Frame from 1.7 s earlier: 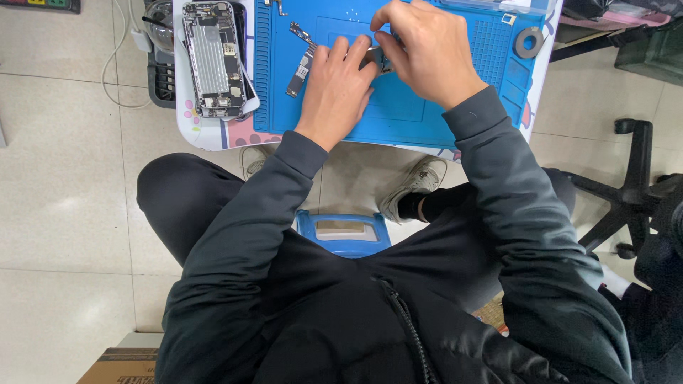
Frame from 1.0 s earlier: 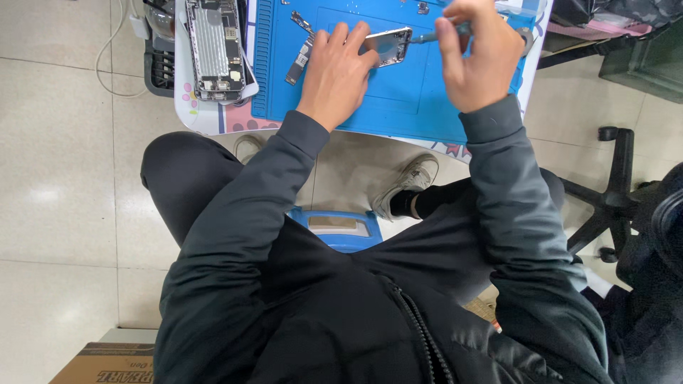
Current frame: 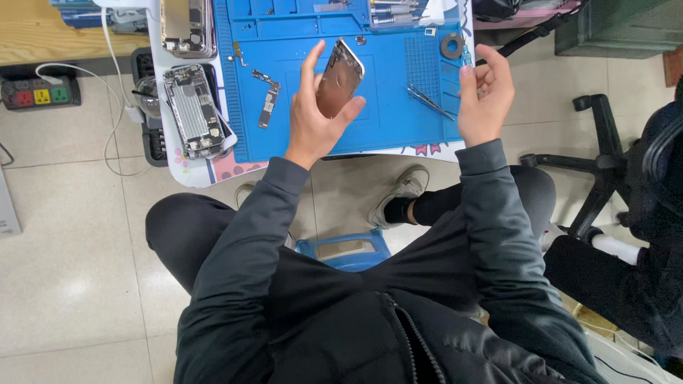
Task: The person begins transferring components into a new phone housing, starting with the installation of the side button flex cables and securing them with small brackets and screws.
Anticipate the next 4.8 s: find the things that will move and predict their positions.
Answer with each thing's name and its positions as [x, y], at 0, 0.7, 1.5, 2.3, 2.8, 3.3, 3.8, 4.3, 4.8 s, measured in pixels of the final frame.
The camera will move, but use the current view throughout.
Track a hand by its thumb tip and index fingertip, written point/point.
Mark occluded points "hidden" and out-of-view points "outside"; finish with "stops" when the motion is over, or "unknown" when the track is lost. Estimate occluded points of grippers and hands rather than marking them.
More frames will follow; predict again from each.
silver phone back housing: [337, 82] [321, 83] [322, 89] [340, 90] [359, 106] [360, 105] [358, 108] [336, 108] [340, 113]
light blue screwdriver: [467, 59] [461, 71] [452, 76] [455, 80] stops
left hand: [360, 101]/[324, 46] [331, 97]/[330, 69] [336, 95]/[331, 75] [363, 101]/[334, 73] [380, 123]/[347, 83] [380, 122]/[349, 81] [380, 122]/[342, 96] [356, 124]/[323, 89] [357, 133]/[329, 98]
right hand: [466, 68]/[476, 52] [458, 73]/[465, 63] [451, 81]/[460, 71] [432, 73]/[432, 69] [383, 112]/[378, 132] [381, 112]/[377, 133] [381, 114]/[373, 135] [360, 116]/[354, 133] [362, 123]/[358, 137]

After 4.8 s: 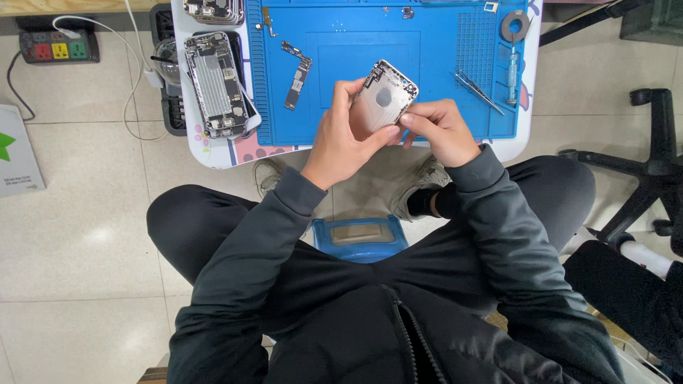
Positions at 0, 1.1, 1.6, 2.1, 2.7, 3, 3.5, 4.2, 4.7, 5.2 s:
silver phone back housing: [379, 105] [399, 86] [395, 102] [393, 103] [393, 104] [394, 102] [391, 102] [394, 103] [401, 99] [407, 96]
left hand: [397, 132]/[368, 87] [380, 97]/[384, 78] [368, 84]/[374, 75] [361, 86]/[367, 77] [365, 86]/[370, 77] [364, 85]/[370, 76] [362, 84]/[366, 77] [364, 85]/[368, 75] [370, 93]/[379, 77] [379, 99]/[385, 75]
right hand: [401, 117]/[395, 132] [415, 93]/[407, 107] [410, 101]/[409, 113] [411, 103]/[409, 116] [406, 104]/[407, 121] [408, 101]/[410, 119] [407, 100]/[408, 119] [406, 102]/[408, 121] [417, 102]/[415, 118] [426, 99]/[427, 124]

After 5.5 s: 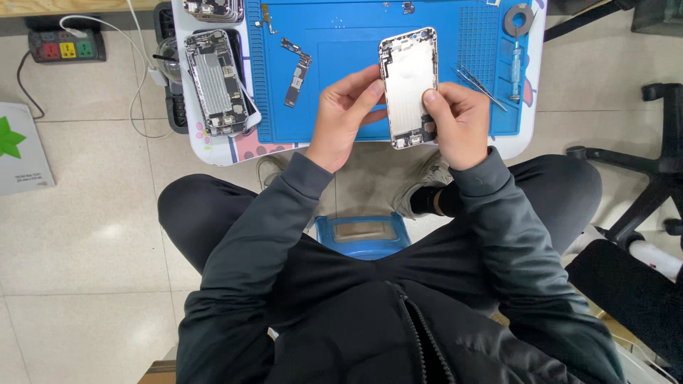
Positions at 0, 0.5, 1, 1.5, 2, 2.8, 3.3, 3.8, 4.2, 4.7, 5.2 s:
silver phone back housing: [410, 87] [375, 104] [371, 93] [380, 90] [390, 91] [371, 89] stops
L-shaped phone logic board: [299, 74] [299, 72] [298, 71] [326, 69] [350, 67] [366, 70] [380, 82] [398, 65] [382, 79] stops
left hand: [378, 89]/[382, 68] [311, 83]/[293, 81] [303, 84]/[290, 74] [331, 77]/[320, 64] [359, 75]/[353, 57] [370, 73]/[363, 59] [387, 92]/[388, 80] [388, 133]/[381, 116] [385, 131]/[393, 115] stops
right hand: [428, 91]/[428, 117] [392, 94]/[382, 82] [367, 116]/[383, 76] [368, 111]/[403, 90] [390, 129]/[408, 79] [395, 99]/[402, 81] [384, 79]/[381, 59] [411, 45]/[415, 17] [385, 62]/[386, 48] stops

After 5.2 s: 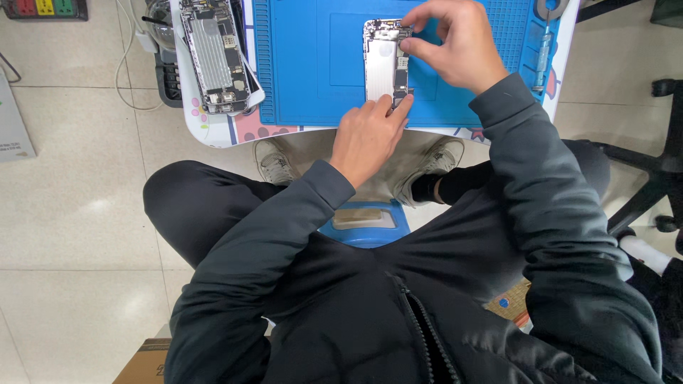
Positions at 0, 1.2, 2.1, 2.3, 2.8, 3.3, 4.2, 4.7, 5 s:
L-shaped phone logic board: [402, 62] [401, 61] [400, 64] [400, 63] [401, 66] [401, 66] [405, 55] [477, 31] [463, 28]
left hand: [401, 117]/[409, 98] [403, 118]/[408, 98] [403, 118]/[408, 97] [403, 118]/[406, 93] [403, 116]/[396, 86] [403, 116]/[388, 83] [401, 116]/[396, 83] [389, 88]/[382, 68] [364, 50]/[355, 32]
right hand: [404, 42]/[405, 23] [397, 41]/[399, 24] [391, 47]/[397, 27] [391, 48]/[397, 23] [397, 48]/[402, 22] [390, 44]/[409, 34] [411, 47]/[409, 42] [485, 21]/[480, 11] [474, 29]/[470, 22]

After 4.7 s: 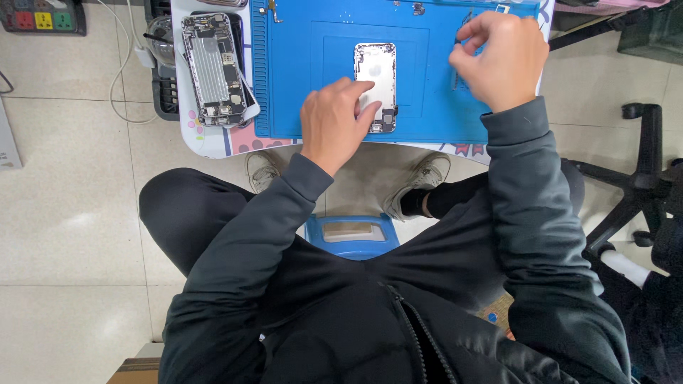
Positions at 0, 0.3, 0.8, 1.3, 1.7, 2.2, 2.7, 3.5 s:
L-shaped phone logic board: [459, 55] [446, 52] [444, 55] [449, 63] [445, 56] stops
small button flex cable: [272, 9] [272, 9] [272, 9] [275, 3] [307, 6] [403, 110] [407, 119] [402, 23]
left hand: [378, 104]/[372, 86] [354, 69]/[347, 53] [244, 6]/outside [244, 9]/outside [303, 15]/outside [400, 117]/[399, 79] [399, 126]/[399, 81] [396, 44]/[393, 4]
right hand: [465, 47]/[460, 38] [455, 53]/[451, 47] [454, 55]/[453, 48] [460, 48]/[461, 42] [488, 51]/[486, 34] [431, 126]/[411, 170] [419, 121]/[411, 176] [420, 47]/[417, 21]

